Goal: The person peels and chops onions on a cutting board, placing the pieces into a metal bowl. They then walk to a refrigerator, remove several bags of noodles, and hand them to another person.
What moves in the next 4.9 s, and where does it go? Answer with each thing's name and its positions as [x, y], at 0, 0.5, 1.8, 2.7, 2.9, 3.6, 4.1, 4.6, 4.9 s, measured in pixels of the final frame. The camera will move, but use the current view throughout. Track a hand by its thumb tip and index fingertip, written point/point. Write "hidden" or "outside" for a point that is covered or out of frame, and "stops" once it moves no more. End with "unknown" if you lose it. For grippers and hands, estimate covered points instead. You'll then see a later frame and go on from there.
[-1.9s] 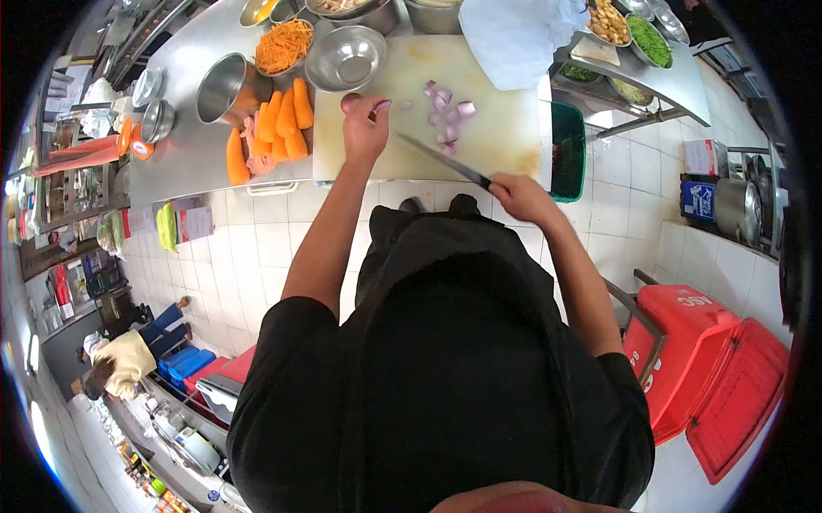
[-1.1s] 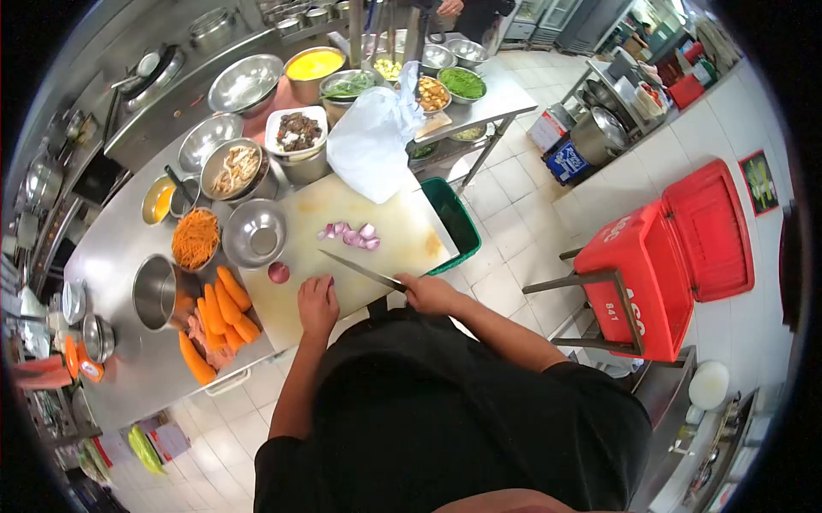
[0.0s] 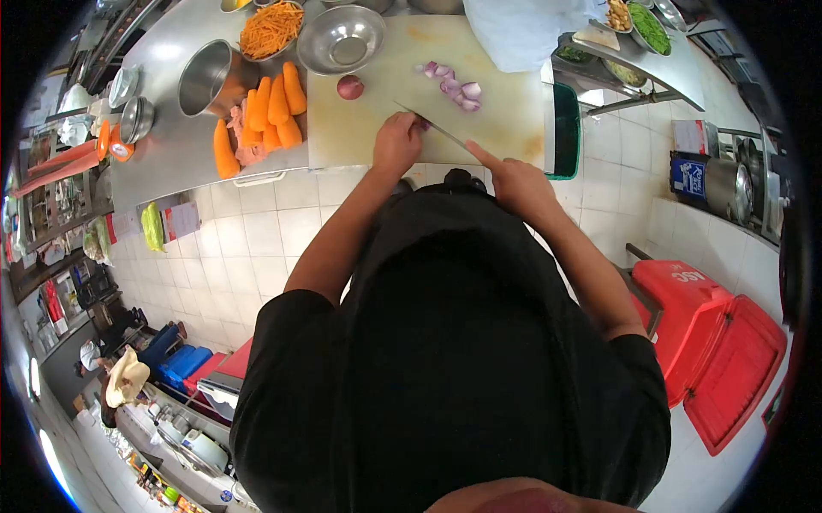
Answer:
kitchen knife with black handle: [444, 132] [440, 131] [479, 109] [530, 116] [475, 136] [454, 118] [430, 122] stops
peeled red onion half: [421, 124] [420, 121] hidden [460, 70] [400, 71] [404, 118] stops
left hand: [415, 125]/[416, 123] [415, 125]/[415, 122] [456, 120]/[462, 109] [462, 66]/[458, 58] [395, 69]/[391, 58] [403, 120]/[399, 109] [407, 118]/[404, 111] stops
right hand: [499, 179]/[472, 143] [497, 179]/[469, 141] [503, 159]/[499, 121] [546, 172]/[549, 139] [513, 178]/[503, 149] [497, 160]/[483, 131] [484, 169]/[460, 130] [484, 173]/[455, 137] [477, 174]/[454, 132]

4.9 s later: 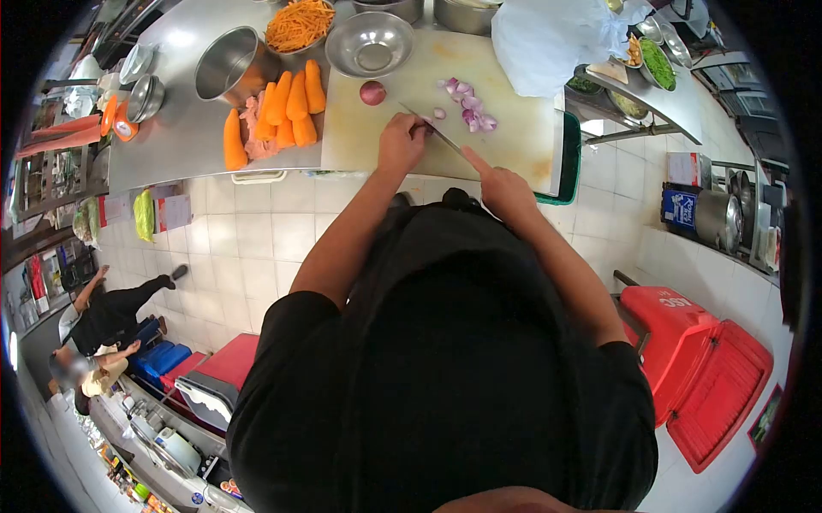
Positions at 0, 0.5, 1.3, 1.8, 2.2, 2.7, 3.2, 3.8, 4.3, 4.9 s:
kitchen knife with black handle: [444, 137] [447, 139] [461, 143] [457, 151] [452, 148] [460, 142] [509, 136] [491, 130] [476, 149] [403, 126]
chopped red onion pieces: [469, 105] [469, 105] [469, 105] [469, 105] [469, 105] [469, 105] [469, 105] [457, 116] [470, 124] [433, 93]
left hand: [421, 128]/[424, 123] [418, 131]/[417, 127] [424, 130]/[421, 126] [422, 132]/[423, 129] [421, 132]/[422, 131] [426, 127]/[425, 124] [472, 138]/[487, 122] [438, 98]/[432, 74] [475, 119]/[475, 97] [413, 57]/[410, 42]
right hand: [490, 189]/[471, 147] [489, 183]/[468, 146] [506, 197]/[489, 151] [494, 196]/[481, 156] [493, 197]/[475, 155] [491, 176]/[479, 143] [543, 177]/[546, 145] [516, 173]/[517, 157] [478, 185]/[489, 164] [404, 134]/[414, 105]

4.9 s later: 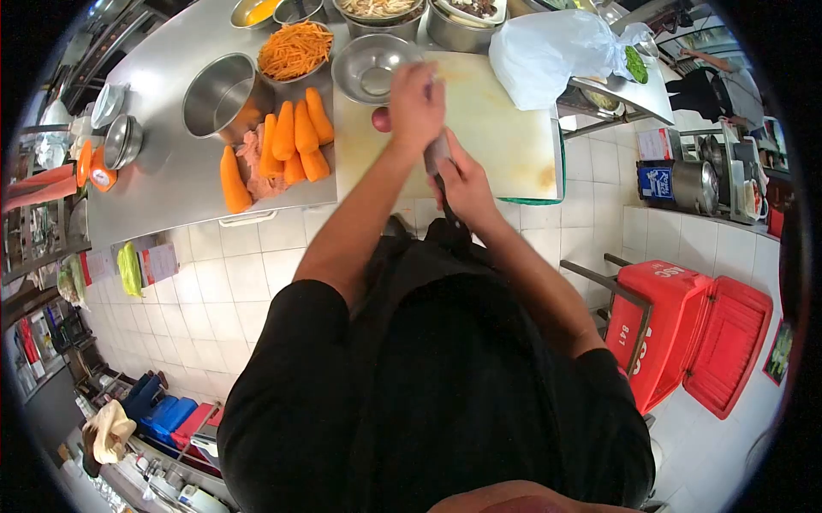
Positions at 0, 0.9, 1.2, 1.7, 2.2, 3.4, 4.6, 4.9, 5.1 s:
kitchen knife with black handle: [437, 154] [459, 188] [458, 158] [489, 167] [502, 161] [486, 139] [503, 159] stops
whole red onion: [381, 119] [381, 119] [383, 119] [385, 118] [428, 129] [450, 134] [432, 132] stops
chopped red onion pieces: [439, 112] [376, 76] stops
left hand: [439, 82]/[436, 67] [436, 141]/[443, 136] [421, 103]/[427, 96] [381, 132]/[373, 115] [443, 141]/[430, 121] [470, 140]/[461, 127] [450, 123]/[437, 121] [452, 126]/[440, 123] [452, 129]/[442, 127]
right hand: [441, 162]/[443, 131] [479, 217]/[474, 198] [483, 196]/[475, 169] [512, 210]/[511, 181] [527, 210]/[524, 174] [515, 184]/[502, 149] [535, 208]/[524, 167] stops

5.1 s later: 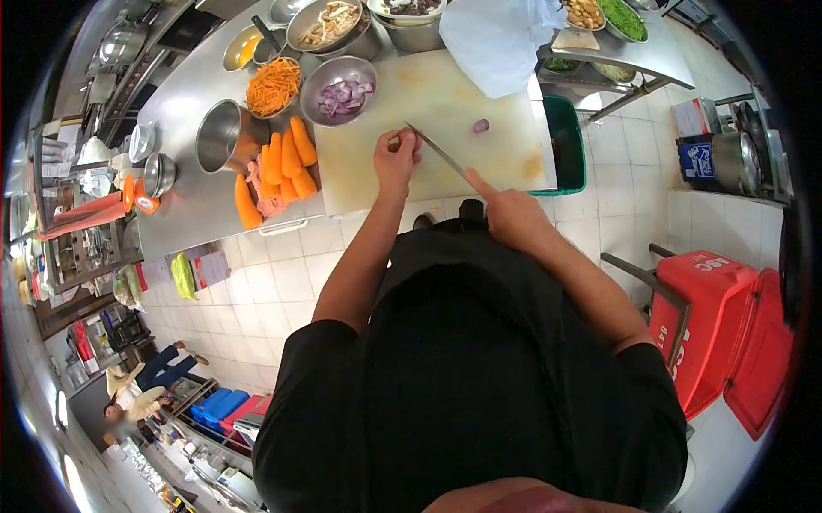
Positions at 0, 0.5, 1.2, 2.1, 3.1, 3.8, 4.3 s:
kitchen knife with black handle: [446, 158] [432, 147] [444, 156] [484, 100] [437, 122] [402, 124] [401, 120]
whole red onion: [407, 144] [410, 141] [409, 140] [450, 141] [441, 157] [424, 158] [417, 156]
left hand: [410, 134]/[404, 134] [412, 135]/[405, 133] [402, 133]/[398, 129] [435, 139]/[455, 130] [434, 159]/[440, 145] [431, 165]/[427, 145] [422, 165]/[416, 144]
right hand: [495, 211]/[472, 168] [471, 191]/[450, 152] [476, 187]/[463, 153] [515, 138]/[490, 167] [462, 122]/[458, 167] [443, 132]/[443, 163] [432, 128]/[434, 154]

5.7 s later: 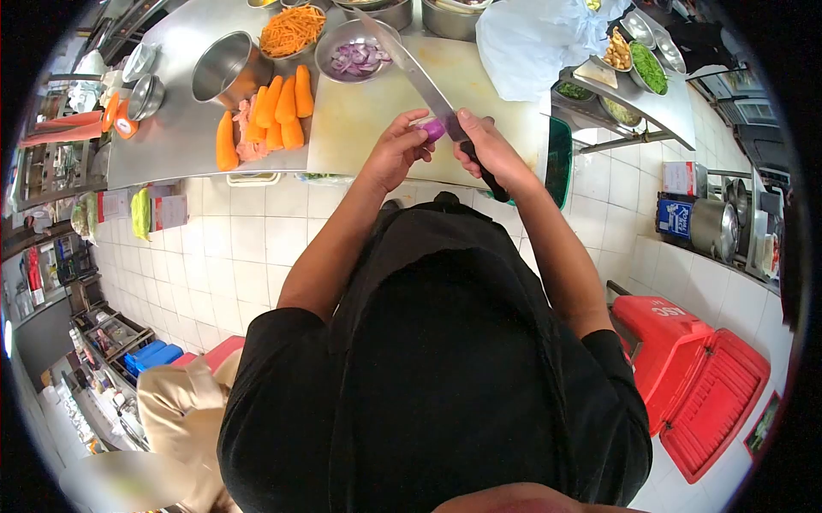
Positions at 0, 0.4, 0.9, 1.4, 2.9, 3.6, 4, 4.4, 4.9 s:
kitchen knife with black handle: [429, 92] [438, 106] [453, 104] [414, 116] [438, 115] [446, 98] [451, 111] [447, 106] [468, 95]
whole red onion: [432, 130] [426, 135] [442, 130] [460, 130] [448, 142] [450, 138] [452, 138] [455, 131] [462, 130]
left hand: [422, 133]/[428, 114] [412, 131]/[422, 116] [431, 134]/[436, 118] [450, 131]/[457, 123] [452, 142]/[454, 128] [455, 139]/[458, 124] [460, 140]/[460, 128] [463, 134]/[463, 121] [469, 130]/[467, 118]
right hand: [464, 110]/[447, 130] [468, 125]/[454, 158] [485, 128]/[469, 168] [461, 149]/[469, 121] [468, 133]/[455, 136] [481, 125]/[467, 144] [471, 131]/[464, 130] [479, 130]/[469, 128] [496, 127]/[479, 130]

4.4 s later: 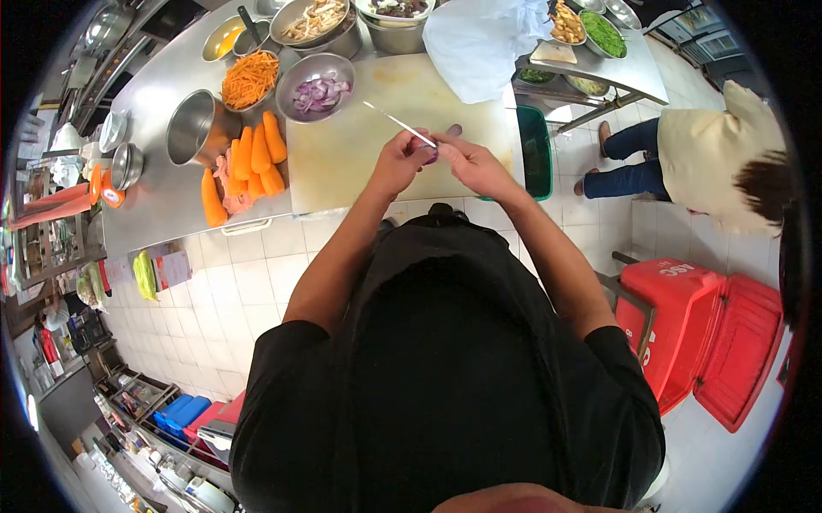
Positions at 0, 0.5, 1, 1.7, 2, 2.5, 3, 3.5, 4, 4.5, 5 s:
kitchen knife with black handle: [408, 128] [427, 112] [437, 109] [448, 112] [460, 108] [377, 139] [420, 112] [389, 137] [373, 150] [430, 120] [447, 112]
whole red onion: [423, 149] [430, 146] [435, 147] [433, 151] [425, 149] [408, 146] [414, 147] [403, 150] [413, 148] [423, 146] [409, 143]
left hand: [431, 150]/[429, 137] [436, 146]/[432, 133] [440, 145]/[438, 134] [434, 154]/[430, 138] [425, 148]/[422, 132] [418, 150]/[417, 132] [417, 153]/[418, 135] [415, 157]/[412, 140] [414, 163]/[413, 143] [417, 154]/[423, 133] [403, 142]/[407, 125]
right hand: [444, 145]/[435, 143] [460, 138]/[445, 143] [463, 143]/[455, 139] [470, 128]/[471, 164] [475, 120]/[462, 140] [422, 160]/[423, 136] [440, 128]/[439, 157] [426, 155]/[433, 132] [413, 171]/[405, 146] [450, 133]/[450, 170] [448, 119]/[437, 131]

